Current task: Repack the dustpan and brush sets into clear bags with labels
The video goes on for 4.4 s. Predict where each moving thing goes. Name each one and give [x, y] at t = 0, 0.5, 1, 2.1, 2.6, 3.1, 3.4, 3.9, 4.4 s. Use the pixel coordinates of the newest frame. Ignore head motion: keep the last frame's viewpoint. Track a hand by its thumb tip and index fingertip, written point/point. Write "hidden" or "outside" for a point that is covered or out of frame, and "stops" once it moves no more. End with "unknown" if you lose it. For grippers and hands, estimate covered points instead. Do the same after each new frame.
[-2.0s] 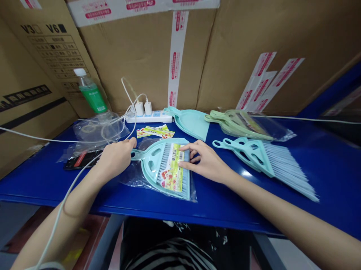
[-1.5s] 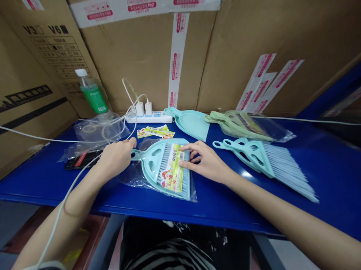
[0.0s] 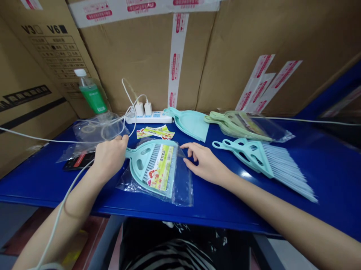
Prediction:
light blue dustpan and brush set in clear bag with label: [153, 167] [155, 168] [157, 172] [160, 175] stops
left hand: [118, 145]/[123, 144] [125, 144]/[127, 144] [128, 146]/[131, 146] [133, 148]/[138, 145] [137, 150]/[141, 148] [140, 152]/[145, 151] stops
right hand: [185, 160]/[178, 151] [191, 155]/[181, 145] [196, 157]/[184, 146] [197, 160]/[191, 160] [202, 163]/[188, 158] [191, 161]/[182, 157] [189, 163]/[178, 153] [193, 165]/[177, 153] [195, 167]/[177, 153]

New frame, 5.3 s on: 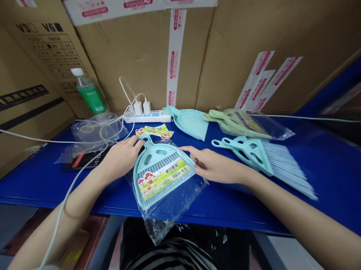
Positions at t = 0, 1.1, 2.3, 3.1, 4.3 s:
left hand: [137, 150]/[142, 146] [136, 150]/[142, 146] [137, 152]/[142, 147] [137, 151]/[142, 147] [146, 157]/[150, 155]
right hand: [196, 167]/[175, 153] [195, 167]/[175, 156] [194, 167]/[176, 155] [195, 167]/[176, 155] [197, 181]/[173, 154]

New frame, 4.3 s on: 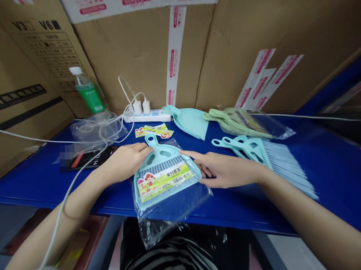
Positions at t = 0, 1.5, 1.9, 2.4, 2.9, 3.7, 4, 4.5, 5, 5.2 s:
light blue dustpan and brush set in clear bag with label: [164, 174] [163, 174] [165, 175] [171, 163] [173, 158] stops
right hand: [197, 181]/[173, 154] [186, 159]/[174, 151] [190, 160]/[175, 149] [198, 156]/[183, 144] [200, 153]/[187, 141] stops

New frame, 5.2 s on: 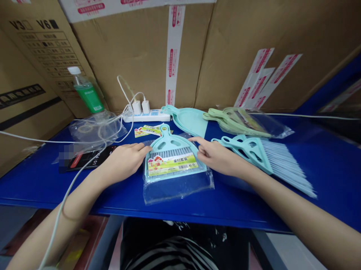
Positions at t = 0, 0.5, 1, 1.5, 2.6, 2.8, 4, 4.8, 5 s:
left hand: [144, 154]/[149, 152] [145, 155]/[149, 153] [143, 155]/[147, 153] [143, 156]/[147, 153] [142, 156]/[148, 152] [142, 156]/[148, 152] [142, 156]/[150, 151] [153, 165]/[157, 164] [155, 171]/[156, 171]
right hand: [199, 153]/[186, 142] [198, 153]/[186, 142] [198, 153]/[186, 141] [198, 153]/[186, 141] [197, 152]/[186, 141] [197, 153]/[186, 141] [199, 161]/[185, 144] [198, 169]/[198, 168] [199, 171]/[198, 165]

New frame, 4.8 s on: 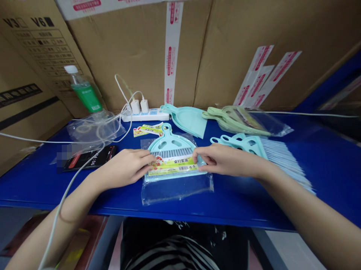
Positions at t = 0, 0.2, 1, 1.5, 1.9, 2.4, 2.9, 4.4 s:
left hand: [152, 164]/[156, 164] [154, 170]/[155, 171] [153, 171]/[154, 176] [152, 173]/[151, 181] [156, 203]/[151, 180] [150, 211]/[151, 181] [145, 205]/[151, 182] [155, 199]/[152, 181]
right hand: [198, 168]/[197, 167] [198, 170]/[198, 164] [201, 173]/[205, 174] [200, 173]/[204, 177] [202, 188]/[206, 176] [210, 197]/[206, 176] [213, 194]/[206, 176] [199, 174]/[205, 176]

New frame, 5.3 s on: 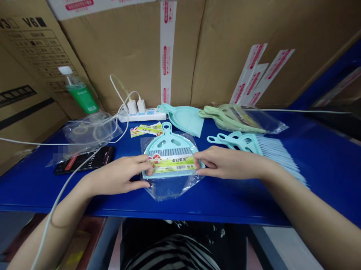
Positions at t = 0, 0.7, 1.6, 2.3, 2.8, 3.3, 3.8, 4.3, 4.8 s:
left hand: [151, 183]/[149, 180] [150, 182]/[149, 180] [150, 184]/[149, 180] [149, 184]/[147, 186] [148, 176]/[144, 184] [150, 186]/[147, 183] [151, 173]/[150, 178] [151, 168]/[147, 175] [152, 170]/[150, 174]
right hand: [195, 172]/[201, 174] [197, 169]/[203, 174] [196, 172]/[199, 174] [206, 189]/[200, 175] [198, 177]/[200, 175] [198, 171]/[204, 175] [202, 168]/[208, 170] [196, 171]/[201, 173] [194, 169]/[201, 173]

